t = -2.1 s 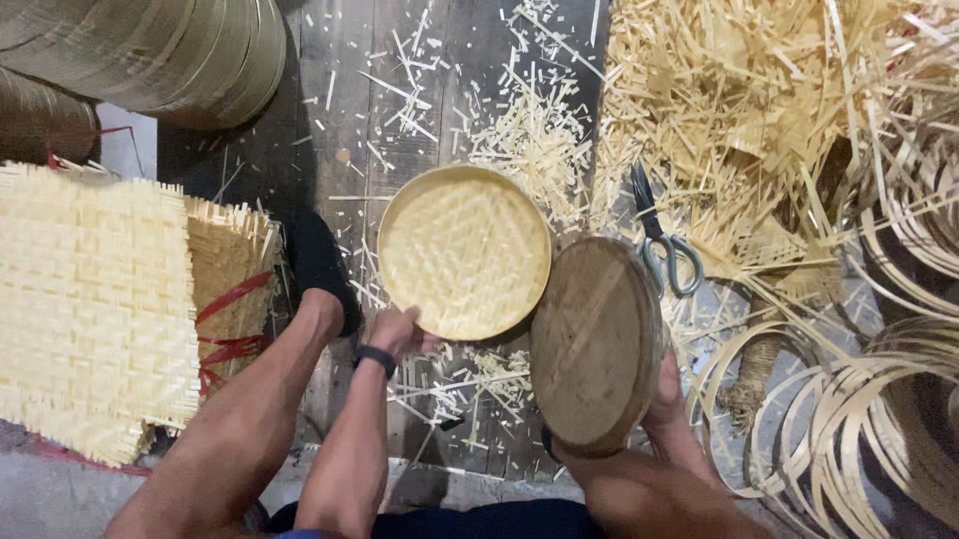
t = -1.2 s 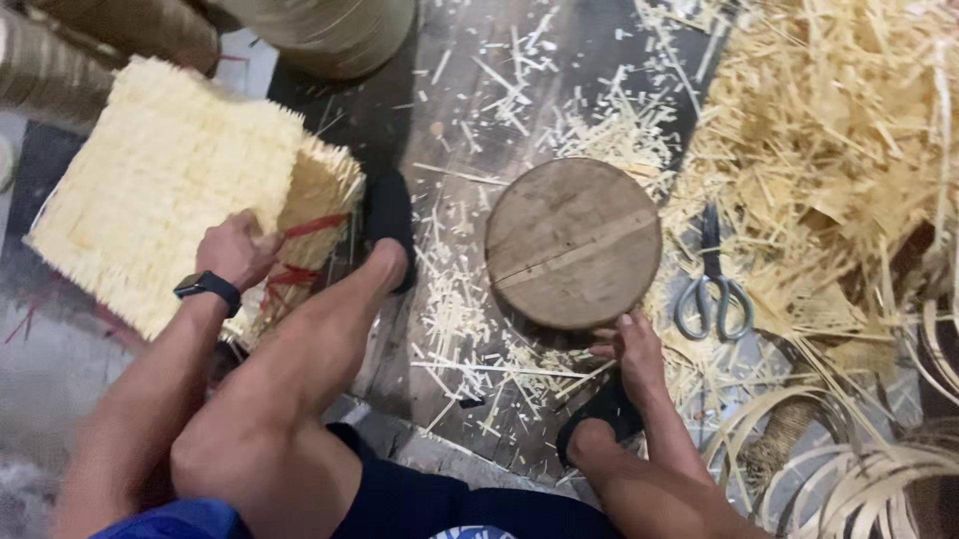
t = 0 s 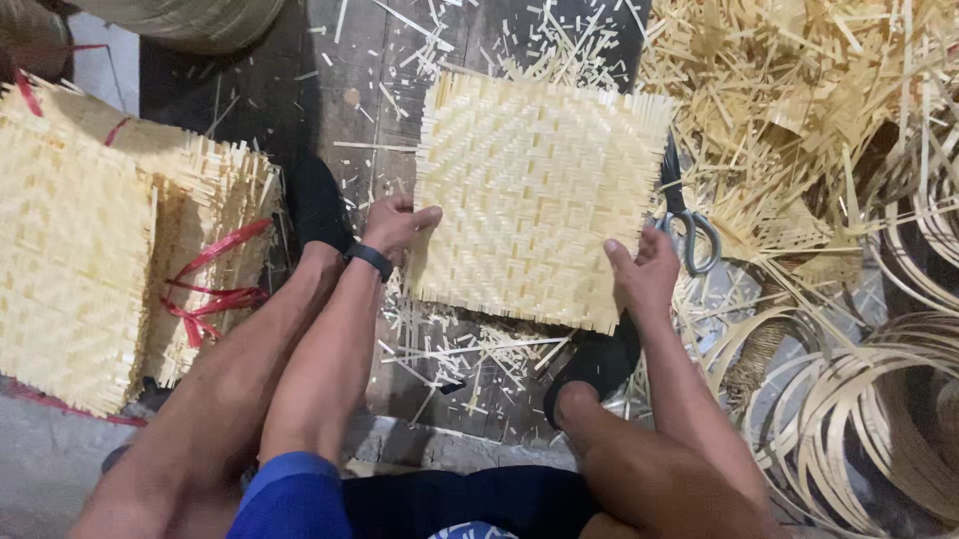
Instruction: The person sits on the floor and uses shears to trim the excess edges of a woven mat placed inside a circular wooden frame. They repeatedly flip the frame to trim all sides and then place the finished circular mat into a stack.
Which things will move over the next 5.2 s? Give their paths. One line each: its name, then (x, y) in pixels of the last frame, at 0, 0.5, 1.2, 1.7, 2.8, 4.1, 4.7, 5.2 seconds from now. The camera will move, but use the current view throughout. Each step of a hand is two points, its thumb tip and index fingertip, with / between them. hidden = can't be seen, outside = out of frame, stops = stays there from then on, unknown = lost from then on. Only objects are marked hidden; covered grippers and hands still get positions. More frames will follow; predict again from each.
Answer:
woven bamboo mat: (536, 201) (550, 192) (535, 198) (498, 189) (522, 190) stops
thin bamboo hoop: hidden hidden hidden hidden outside (586, 209) (524, 175) (514, 201)
left hand: (437, 211)/(429, 204) (460, 241)/(453, 237) (442, 218)/(429, 204) (422, 215)/(407, 207) (443, 168)/(396, 130) (442, 148)/(453, 177) (401, 170)/(412, 165) (421, 205)/(415, 198)
right hand: (611, 244)/(631, 228) (523, 263)/(531, 214) (520, 263)/(532, 215) (952, 374)/outside outside (768, 164)/(740, 206) (631, 195)/(643, 172) (612, 212)/(615, 197)

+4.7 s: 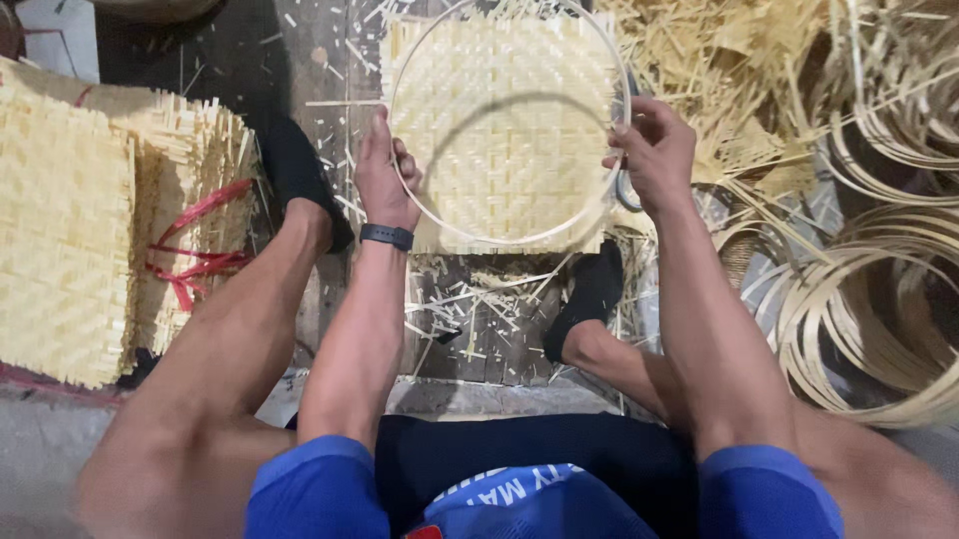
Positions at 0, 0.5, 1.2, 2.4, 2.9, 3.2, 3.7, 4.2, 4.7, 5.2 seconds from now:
woven bamboo mat: (502, 132) (502, 132) (502, 132) (530, 132) (517, 148) (514, 153) (510, 165) (513, 163) (507, 169) (506, 149)
thin bamboo hoop: (508, 120) (499, 154) (507, 148) (532, 147) (519, 157) (513, 160) (510, 169) (519, 162) (518, 168) (506, 149)
left hand: (381, 126)/(392, 121) (404, 167)/(397, 160) (416, 162)/(407, 163) (506, 46)/(505, 45) (502, 47)/(491, 69) (500, 51)/(485, 75) (493, 59)/(474, 73) (423, 118)/(418, 138) (424, 129)/(420, 148) (404, 169)/(386, 166)
right hand: (617, 130)/(626, 106) (597, 154)/(599, 139) (604, 150)/(606, 144) (482, 244)/(486, 189) (535, 50)/(533, 55) (575, 60)/(578, 70) (576, 70)/(583, 82) (446, 72)/(483, 78) (456, 77)/(491, 74) (685, 192)/(711, 183)

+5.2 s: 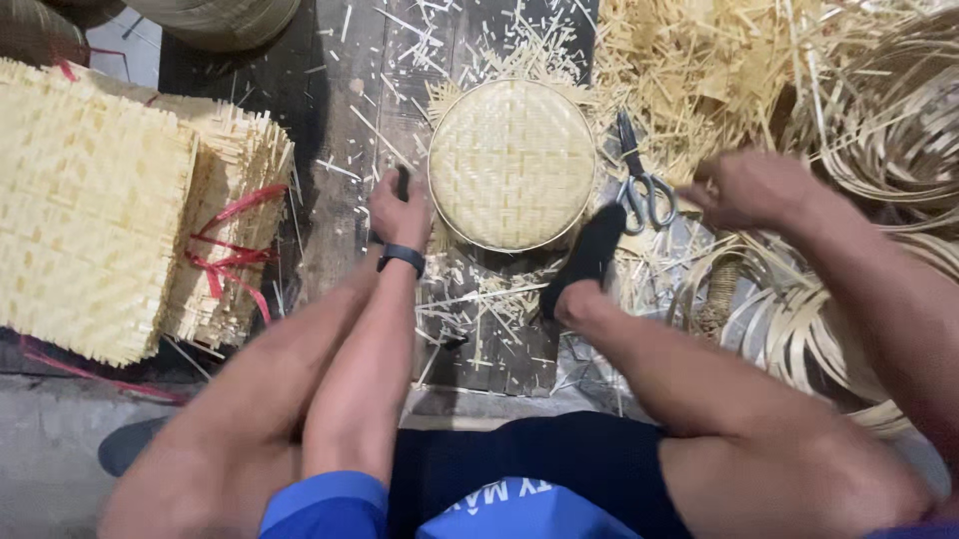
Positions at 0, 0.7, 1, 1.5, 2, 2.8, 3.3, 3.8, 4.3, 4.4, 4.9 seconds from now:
round wooden mold: hidden hidden (522, 162) (513, 174) (518, 190) (508, 184) (508, 185) (508, 191) (501, 188) stops
woven bamboo mat: (511, 165) (506, 139) (522, 164) (514, 176) (515, 191) (509, 183) (509, 184) (509, 190) (502, 186) stops
thin bamboo hoop: (511, 165) (506, 137) (523, 161) (514, 173) (518, 189) (509, 183) (509, 184) (509, 190) (502, 186) stops
grey-handled shears: (637, 177) (637, 177) (637, 177) (637, 177) (637, 177) (619, 208) (600, 168) (588, 160) (578, 158) (584, 167) (594, 190)
left hand: (417, 178)/(400, 176) (400, 132)/(410, 133) (403, 142)/(416, 148) (497, 202)/(457, 157) (504, 195)/(488, 154) (551, 208)/(542, 159) (545, 217)/(543, 161) (527, 235)/(547, 189) (511, 241)/(542, 203) (506, 244)/(538, 210) (544, 218)/(513, 179)
right hand: (673, 193)/(697, 189) (619, 136)/(594, 134) (626, 151)/(593, 157) (530, 171)/(534, 122) (566, 187)/(575, 159) (614, 227)/(635, 225) (604, 184)/(622, 173) (591, 181)/(618, 171) (600, 192)/(608, 174) (596, 200)/(610, 185) (598, 208)/(614, 202)

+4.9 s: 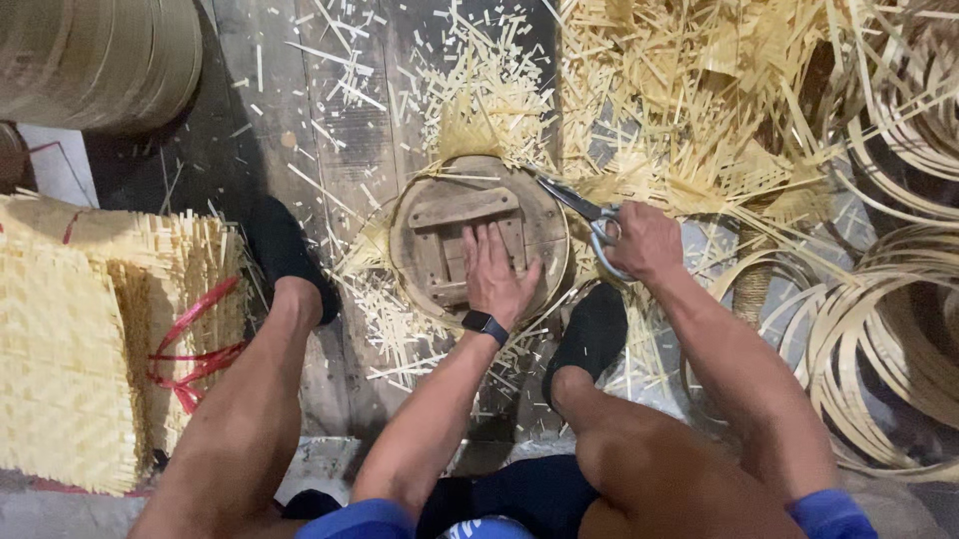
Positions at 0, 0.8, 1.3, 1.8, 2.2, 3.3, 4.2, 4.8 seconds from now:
round wooden mold: (479, 243) (485, 248) (482, 249) (479, 240) (478, 239) (485, 222) (493, 232) (490, 232)
woven bamboo mat: (479, 243) (485, 248) (482, 249) (479, 240) (478, 239) (485, 222) (493, 232) (490, 232)
thin bamboo hoop: (479, 243) (485, 248) (482, 249) (479, 240) (478, 239) (485, 222) (493, 232) (490, 232)
grey-handled shears: (592, 217) (565, 190) (571, 193) (566, 187) (560, 192) (608, 227) (597, 202) (606, 226)
left hand: (535, 261)/(493, 222) (525, 291)/(505, 234) (500, 303)/(505, 245) (540, 245)/(474, 200) (535, 263)/(487, 201) (548, 235)/(494, 183) (528, 290)/(533, 218) (527, 291)/(532, 221)
right hand: (602, 233)/(622, 219) (581, 206)/(611, 189) (594, 205)/(605, 191) (578, 207)/(607, 194) (581, 211)/(598, 192) (611, 250)/(634, 241) (603, 221)/(625, 203) (612, 242)/(634, 241)

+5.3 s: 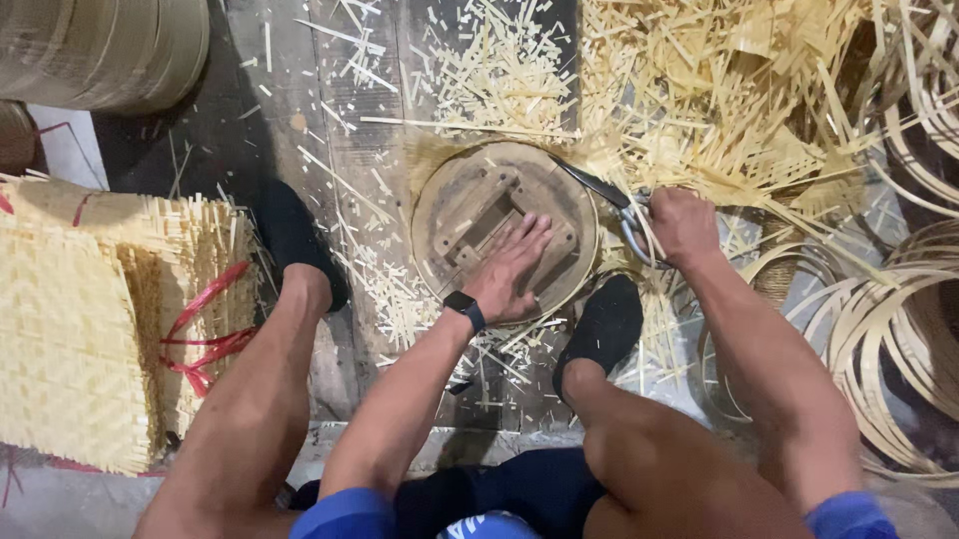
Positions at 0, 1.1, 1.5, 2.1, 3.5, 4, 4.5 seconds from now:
round wooden mold: (503, 231) (491, 230) (495, 232) (503, 228) (502, 242) (511, 245) (517, 252)
thin bamboo hoop: (503, 231) (491, 230) (495, 232) (503, 228) (502, 242) (511, 245) (517, 252)
grey-handled shears: (620, 202) (614, 195) (614, 188) (615, 179) (687, 160) (702, 175) (705, 188)
left hand: (528, 297)/(551, 230) (560, 254)/(510, 209) (560, 269)/(518, 214) (549, 298)/(531, 228) (491, 321)/(527, 269) (522, 172)/(521, 160) (528, 167)/(520, 153)
right hand: (629, 218)/(660, 208) (607, 222)/(643, 203) (624, 206)/(654, 205) (626, 196)/(654, 181) (682, 150)/(694, 151) (649, 229)/(670, 210) (588, 234)/(601, 238)

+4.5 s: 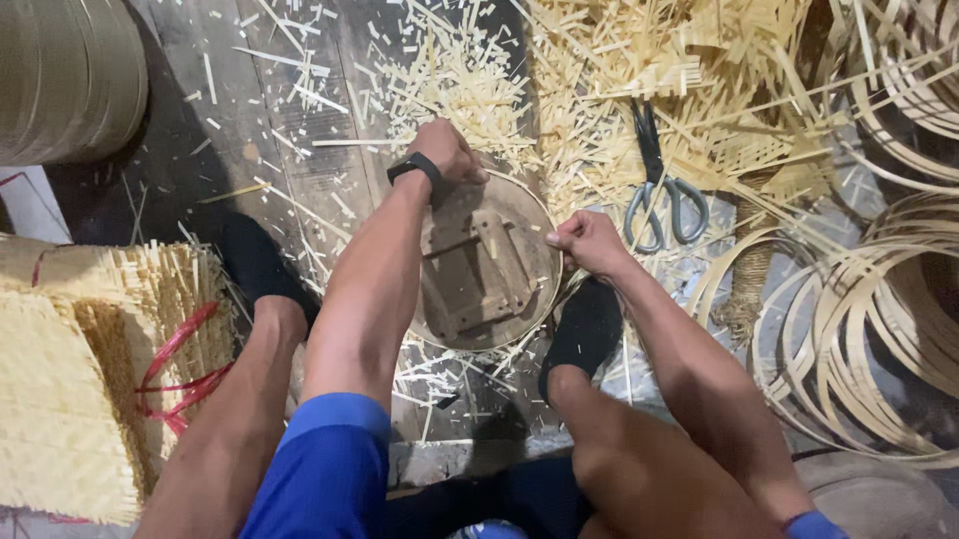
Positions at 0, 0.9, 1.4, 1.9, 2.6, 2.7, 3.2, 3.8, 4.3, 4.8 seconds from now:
round wooden mold: (479, 262) (471, 233) (477, 221) (443, 227) (553, 273) (563, 275) (550, 253) (485, 217) (475, 199) hidden
woven bamboo mat: hidden hidden hidden hidden (351, 191) (374, 194) outside hidden hidden hidden
thin bamboo hoop: (479, 262) (467, 235) (473, 223) (442, 231) (364, 186) (386, 189) hidden hidden hidden hidden
woven bamboo mat: (63, 404) (63, 404) (63, 404) (63, 404) (63, 404) (63, 404) (63, 404) (11, 419) outside (394, 267)
left hand: (480, 177)/(470, 165) (387, 244)/(382, 247) (448, 307)/(442, 310) (409, 292)/(396, 289) (313, 253)/(328, 238) (364, 262)/(376, 256) (418, 157)/(391, 99) (135, 392)/(92, 388) (40, 398)/(52, 420) (447, 344)/(438, 336)
right hand: (548, 237)/(561, 239) (551, 218)/(558, 212) (555, 236)/(564, 240) (475, 228)/(489, 203) (602, 268)/(572, 248) (620, 273)/(586, 260) (605, 238)/(569, 231) (535, 258)/(519, 250) (553, 277)/(549, 283) (588, 219)/(561, 227)

